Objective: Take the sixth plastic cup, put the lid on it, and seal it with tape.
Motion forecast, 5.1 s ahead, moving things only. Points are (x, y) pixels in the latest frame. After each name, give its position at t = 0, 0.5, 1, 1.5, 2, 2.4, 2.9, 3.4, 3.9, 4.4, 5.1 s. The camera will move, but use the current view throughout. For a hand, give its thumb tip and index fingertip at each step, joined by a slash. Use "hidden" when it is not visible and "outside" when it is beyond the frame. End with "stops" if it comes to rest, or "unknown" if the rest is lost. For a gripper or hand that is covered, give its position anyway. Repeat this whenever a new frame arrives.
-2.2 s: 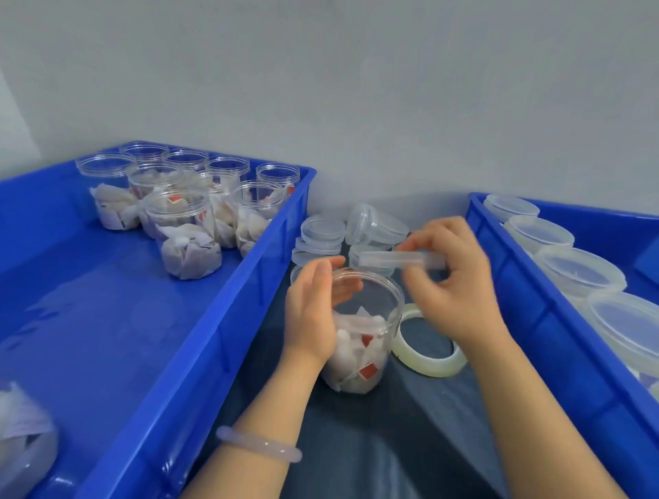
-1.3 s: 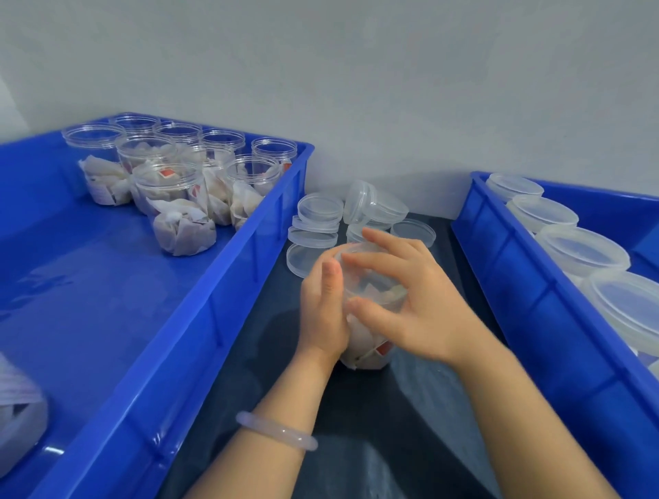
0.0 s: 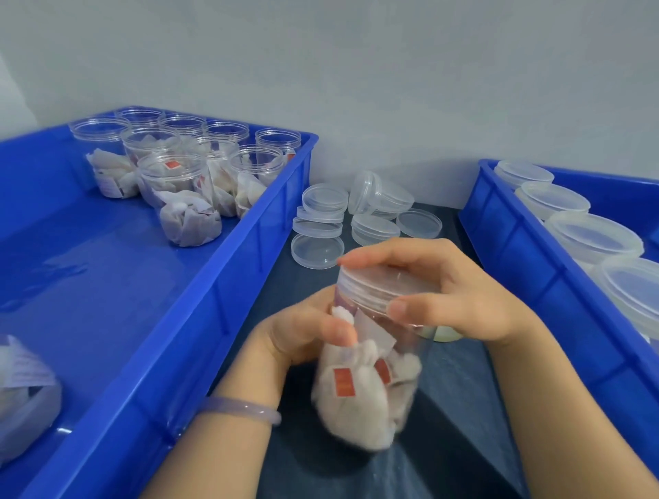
clear plastic cup with tea bags: (371, 370) (367, 300) (374, 302) (348, 276) stops
translucent plastic lid: (387, 287) (380, 250) (382, 250) (354, 244) stops
roll of clear tape: (445, 332) (445, 332) (445, 332) (426, 293) (427, 310) (436, 293) (435, 292) (433, 293) (435, 293) (432, 297) (432, 298)
left hand: (382, 355)/(416, 297) (415, 306)/(386, 239) (409, 296)/(371, 241) (377, 278)/(307, 217) (397, 318)/(395, 301) (388, 314)/(391, 296) (393, 310)/(389, 298) (378, 307)/(385, 297) (405, 315)/(405, 311) (401, 322)/(401, 320) (415, 318)/(405, 315)
right hand: (373, 314)/(344, 267) (338, 265)/(361, 226) (368, 233)/(376, 213) (406, 312)/(412, 313) (419, 338)/(397, 312) (407, 337)/(399, 308) (402, 343)/(394, 310) (400, 336)/(395, 303) (397, 333)/(412, 304) (398, 340)/(411, 316) (393, 340)/(408, 315)

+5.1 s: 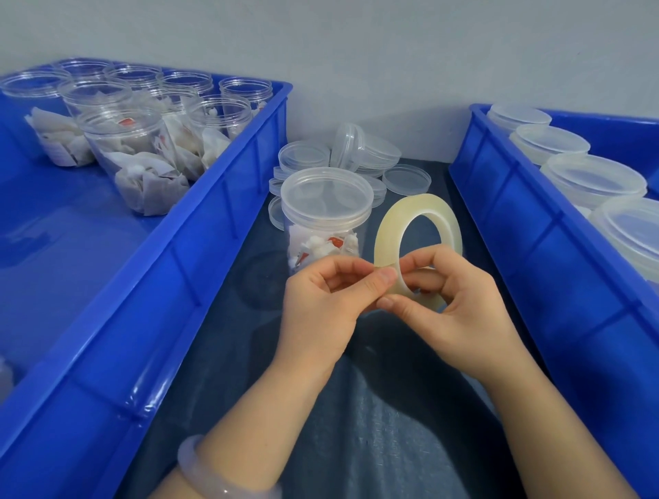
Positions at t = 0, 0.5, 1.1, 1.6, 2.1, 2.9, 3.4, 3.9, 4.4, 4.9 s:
roll of clear tape: (418, 252) (422, 252) (425, 249) (436, 247) (433, 247) (441, 243) (424, 248) (436, 244) (435, 244) (405, 257)
left hand: (399, 275)/(389, 273) (385, 274)/(380, 276) (373, 283)/(389, 280) (380, 279)/(393, 266) (371, 280)/(387, 281) (383, 271)/(396, 263) (361, 279)/(373, 278) (384, 262)/(394, 263) (369, 277)/(383, 270) (379, 265)/(387, 249)
right hand: (377, 301)/(393, 274) (376, 298)/(394, 275) (374, 306)/(383, 283) (378, 295)/(394, 276) (379, 299)/(392, 279) (381, 292)/(400, 273) (375, 305)/(386, 288) (373, 288)/(391, 272) (379, 286)/(399, 281) (374, 280)/(390, 267)

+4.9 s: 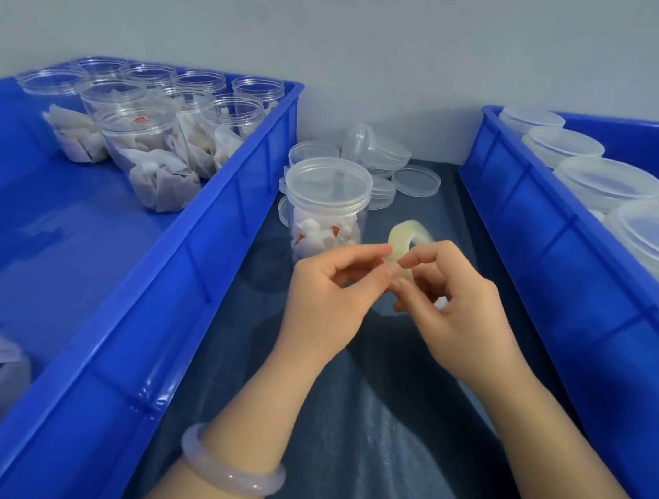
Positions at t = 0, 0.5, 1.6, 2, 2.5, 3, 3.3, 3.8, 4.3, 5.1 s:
clear plastic cup with tea bags: (326, 220) (326, 220) (328, 229) (323, 247) (321, 270) (318, 279) (314, 283) (327, 291) (312, 259) (321, 278)
translucent plastic lid: (328, 184) (328, 184) (327, 181) (314, 189) (316, 202) (321, 201) (320, 201) (337, 219) (308, 194) (327, 210)
roll of clear tape: (417, 257) (434, 255) (430, 174) (406, 195) (416, 211) (434, 226) (419, 226) (423, 249) (404, 230) (418, 218)
left hand: (390, 265)/(399, 248) (383, 247)/(392, 251) (349, 220)/(329, 178) (314, 212)/(302, 181) (327, 223)/(307, 194) (299, 206)/(325, 203) (288, 201)/(333, 200) (316, 222)/(326, 198) (332, 194)/(303, 191) (314, 212)/(333, 209)
right hand: (385, 279)/(402, 267) (413, 263)/(413, 231) (372, 209)/(377, 221) (362, 201)/(366, 217) (357, 210)/(364, 220) (415, 180)/(402, 213) (398, 209)/(384, 227) (384, 238)/(369, 235) (372, 197)/(390, 241) (369, 221)/(359, 217)

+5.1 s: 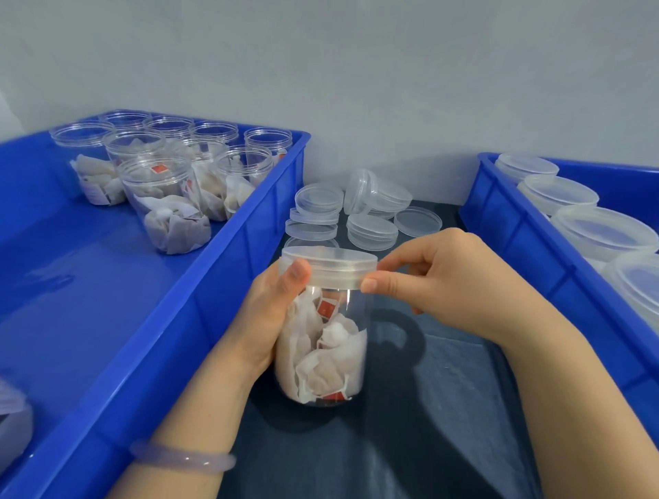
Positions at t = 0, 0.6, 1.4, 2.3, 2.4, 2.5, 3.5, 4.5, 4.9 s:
clear plastic cup with tea bags: (323, 333) (316, 310) (332, 332) (332, 323) (327, 321) (325, 320) (328, 342) (316, 311) (323, 314)
translucent plastic lid: (329, 262) (311, 246) (335, 259) (337, 255) (330, 254) (326, 254) (329, 267) (312, 250) (317, 250)
roll of clear tape: (416, 276) (399, 281) (423, 284) (419, 281) (416, 282) (408, 283) (416, 285) (392, 286) (401, 260)
left hand: (316, 272)/(336, 257) (353, 272)/(305, 246) (343, 271)/(347, 260) (357, 284)/(330, 248) (357, 283)/(329, 246) (354, 283)/(321, 246) (327, 284)/(355, 271) (355, 274)/(301, 237) (339, 274)/(317, 243)
right hand: (369, 283)/(361, 269) (368, 302)/(353, 282) (397, 271)/(389, 279) (375, 265)/(392, 289) (385, 271)/(386, 283) (378, 276)/(380, 285) (380, 280)/(360, 274) (356, 289)/(345, 263) (373, 267)/(361, 255)

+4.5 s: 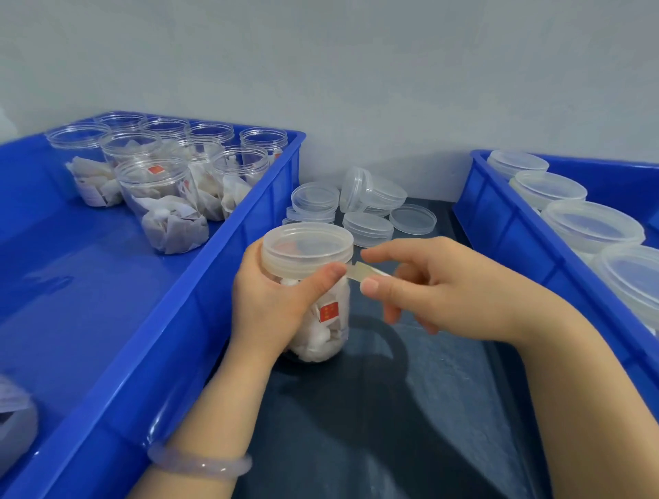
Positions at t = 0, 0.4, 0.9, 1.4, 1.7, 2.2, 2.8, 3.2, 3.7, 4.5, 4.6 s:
clear plastic cup with tea bags: (313, 306) (320, 309) (316, 315) (313, 309) (324, 312) (311, 317) (308, 324) (319, 336) (327, 329) (306, 315) (303, 317)
translucent plastic lid: (308, 247) (313, 247) (317, 252) (307, 253) (316, 254) (309, 255) (304, 257) (315, 264) (325, 261) (299, 250) (298, 251)
roll of clear tape: (386, 280) (395, 254) (397, 267) (387, 273) (397, 271) (386, 283) (396, 279) (402, 284) (409, 295) (416, 277) (415, 279)
left hand: (350, 269)/(297, 234) (335, 269)/(313, 240) (333, 278)/(320, 244) (339, 282)/(293, 224) (342, 288)/(302, 222) (336, 282)/(293, 222) (322, 264)/(301, 236) (333, 274)/(315, 243) (339, 276)/(313, 225) (326, 261)/(294, 223) (326, 262)/(294, 223)
right hand: (352, 282)/(340, 258) (367, 261)/(356, 251) (364, 267)/(353, 263) (350, 281)/(350, 253) (362, 277)/(353, 263) (363, 284)/(336, 262) (368, 260)/(360, 266) (359, 263)/(353, 279) (369, 262)/(360, 274) (388, 254)/(386, 265) (383, 257)/(379, 267)

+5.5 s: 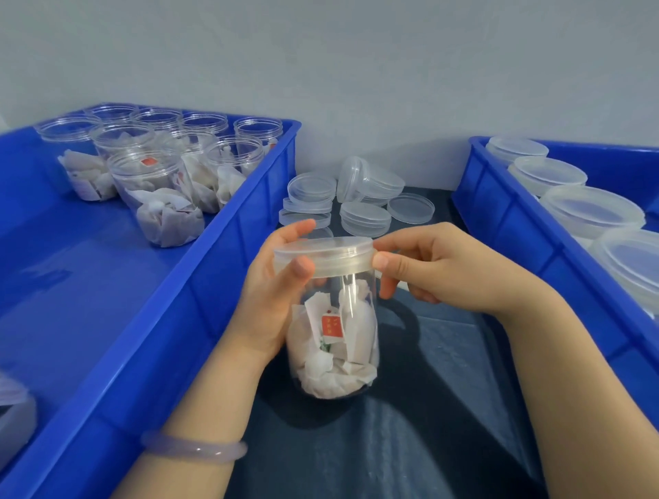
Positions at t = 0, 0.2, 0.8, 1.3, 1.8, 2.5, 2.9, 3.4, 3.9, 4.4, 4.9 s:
clear plastic cup with tea bags: (332, 324) (327, 305) (308, 298) (251, 270) (339, 320) (322, 304) (325, 304) (330, 305) (304, 339) (300, 321) (338, 286)
translucent plastic lid: (324, 254) (329, 246) (300, 238) (214, 180) (326, 251) (307, 240) (313, 239) (321, 240) (307, 264) (290, 249) (320, 224)
roll of clear tape: (414, 283) (409, 259) (378, 263) (488, 236) (444, 256) (385, 282) stops
left hand: (322, 265)/(318, 224) (339, 265)/(302, 220) (339, 262)/(278, 209) (248, 214)/(291, 224) (334, 256)/(325, 235) (320, 242)/(296, 218) (329, 243)/(301, 215) (337, 248)/(310, 214) (292, 265)/(317, 251) (271, 245)/(301, 236) (334, 221)/(304, 200)
right hand: (368, 257)/(349, 259) (364, 260)/(358, 249) (347, 261)/(340, 255) (451, 225)/(446, 231) (360, 287)/(362, 303) (418, 190)/(411, 239) (462, 243)/(490, 265) (432, 200)/(439, 185) (268, 205)/(248, 169) (254, 196)/(240, 186) (374, 223)/(379, 240)

